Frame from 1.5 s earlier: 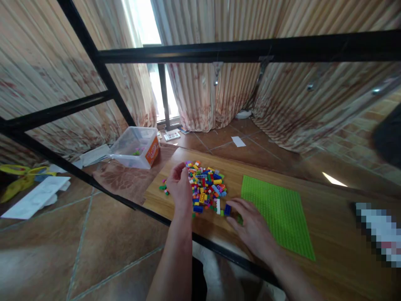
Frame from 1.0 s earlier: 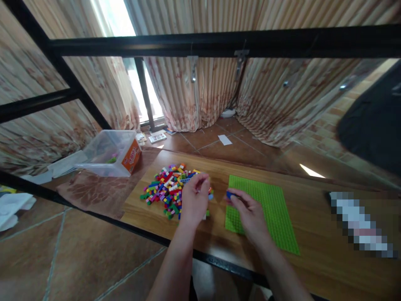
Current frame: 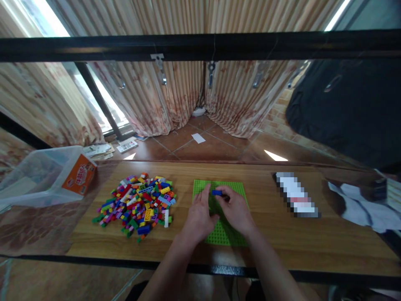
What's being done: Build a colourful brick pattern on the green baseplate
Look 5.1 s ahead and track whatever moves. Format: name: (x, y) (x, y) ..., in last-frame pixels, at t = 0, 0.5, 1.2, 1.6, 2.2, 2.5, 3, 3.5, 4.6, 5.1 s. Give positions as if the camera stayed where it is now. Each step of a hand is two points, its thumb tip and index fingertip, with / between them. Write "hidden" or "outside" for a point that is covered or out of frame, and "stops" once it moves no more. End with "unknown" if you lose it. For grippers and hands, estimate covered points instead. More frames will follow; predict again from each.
left hand: (214, 216)/(209, 186) (210, 214)/(206, 185) (210, 214)/(206, 188) (210, 214)/(206, 188) (210, 213)/(208, 191) (210, 211)/(212, 196) (206, 209)/(212, 198) (205, 211)/(212, 197) (212, 199)/(214, 194) (212, 198)/(214, 193)
right hand: (219, 196)/(214, 192) (217, 197)/(213, 195) (215, 195)/(212, 194) (215, 198)/(208, 197) (215, 198)/(209, 197) (215, 198)/(209, 197) (214, 197)/(210, 197) (215, 197)/(210, 197) (253, 192)/(253, 186) (269, 190)/(271, 185)

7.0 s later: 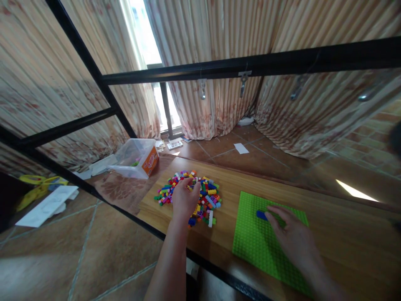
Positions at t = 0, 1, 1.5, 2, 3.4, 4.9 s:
long red brick: hidden (253, 218) (260, 225) (250, 221) (221, 199) (268, 198)
left hand: (197, 183)/(195, 180) (250, 212)/(249, 202) (255, 214)/(253, 211) (245, 214)/(245, 212) (213, 195)/(218, 191) (223, 191)/(228, 185)
right hand: (268, 214)/(265, 209) (250, 211)/(245, 208) (255, 210)/(246, 214) (245, 206)/(242, 217) (228, 204)/(222, 199) (271, 205)/(265, 201)

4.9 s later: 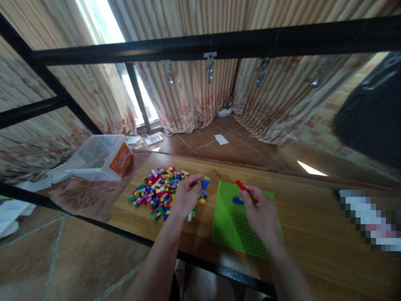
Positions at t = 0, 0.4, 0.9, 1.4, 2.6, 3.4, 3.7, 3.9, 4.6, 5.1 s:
long red brick: (241, 186) (253, 194) (216, 202) hidden hidden hidden (201, 211) stops
blue brick: (206, 185) (218, 196) (213, 187) (225, 193) (229, 194) (225, 205) (214, 206) (206, 205) hidden hidden
small lime green brick: (207, 179) (209, 180) (212, 180) hidden hidden (216, 198) (206, 202) (202, 200) hidden hidden
small grey brick: hidden hidden hidden hidden (219, 193) (201, 195) hidden hidden hidden hidden
left hand: (200, 184)/(205, 178) (215, 195)/(222, 191) (211, 190)/(212, 181) (216, 199)/(222, 188) (219, 190)/(218, 200) (210, 192)/(214, 199) (187, 187)/(193, 185) (175, 186)/(179, 183) (177, 182)/(182, 181) (182, 182)/(186, 182)
right hand: (244, 192)/(239, 188) (258, 197)/(253, 196) (219, 207)/(215, 205) (221, 195)/(221, 193) (226, 196)/(224, 191) (215, 201)/(214, 199) (207, 204)/(206, 200) (201, 207)/(202, 196) (203, 192)/(205, 189) (201, 190)/(201, 190)

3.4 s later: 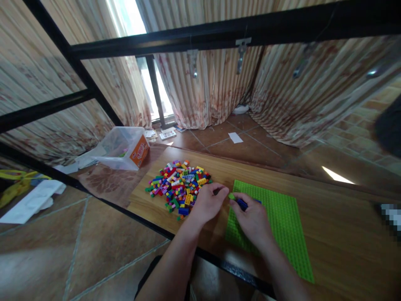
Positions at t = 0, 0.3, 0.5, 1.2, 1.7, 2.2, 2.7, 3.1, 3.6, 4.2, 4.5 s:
blue brick: (242, 204) (229, 204) (221, 202) hidden hidden hidden hidden hidden (221, 199) stops
small lime green brick: (232, 196) (221, 199) (216, 196) hidden hidden hidden hidden hidden (219, 192) stops
small grey brick: (217, 191) hidden hidden hidden hidden (218, 189) (235, 199) (239, 200) (241, 201) hidden hidden
small light blue brick: hidden hidden hidden hidden (216, 188) (275, 193) (265, 202) (265, 203) (262, 202) stops
left hand: (227, 189)/(230, 197) (203, 182)/(208, 181) (191, 180)/(194, 177) (194, 177)/(198, 176) (198, 177)/(201, 177) (228, 190)/(233, 190) (243, 201)/(246, 202) (247, 203)/(250, 202) (249, 203)/(251, 199) (248, 206)/(251, 201) (249, 207)/(252, 203)
right hand: (231, 199)/(230, 197) (221, 201)/(220, 197) (216, 203)/(216, 192) (218, 189)/(219, 186) (217, 186)/(216, 186) (273, 194)/(274, 192) (268, 205)/(264, 202) (267, 206)/(265, 203) (263, 204)/(259, 201) stops

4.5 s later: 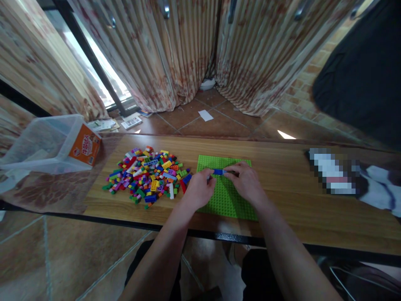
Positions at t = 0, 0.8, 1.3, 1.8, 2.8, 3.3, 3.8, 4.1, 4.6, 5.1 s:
small grey brick: hidden (208, 172) (213, 179) (223, 178) (233, 172) (232, 172) hidden hidden hidden hidden
left hand: (214, 179)/(217, 175) (211, 174)/(216, 163) (214, 188)/(220, 163) (228, 179)/(226, 180) (217, 181)/(220, 167) (227, 187)/(227, 170) (228, 186)/(226, 172) stops
right hand: (226, 173)/(222, 171) (227, 172)/(223, 166) (215, 186)/(209, 177) (221, 181)/(217, 178) (233, 172)/(231, 170) stops

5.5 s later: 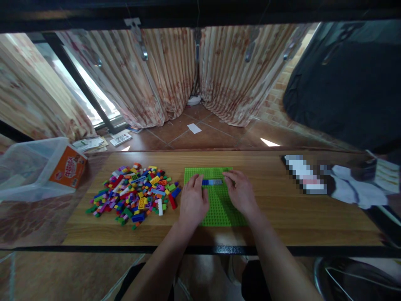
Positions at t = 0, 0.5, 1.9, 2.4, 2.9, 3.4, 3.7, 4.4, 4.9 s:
small yellow brick: hidden hidden hidden hidden hidden hidden hidden (202, 183) (204, 191)
left hand: (204, 190)/(203, 175) (207, 195)/(209, 182) (197, 187)/(205, 184) (198, 187)/(207, 185) (175, 177)/(178, 169) (152, 181)/(158, 180) (154, 178)/(157, 177) (203, 184)/(202, 180) (194, 185)/(196, 184)
right hand: (227, 177)/(221, 175) (224, 181)/(214, 179) (212, 184)/(207, 181) (212, 184)/(207, 181) (212, 182)/(210, 177) (220, 175)/(217, 173) (225, 173)/(222, 170) (202, 189)/(201, 179) (205, 195)/(203, 189)

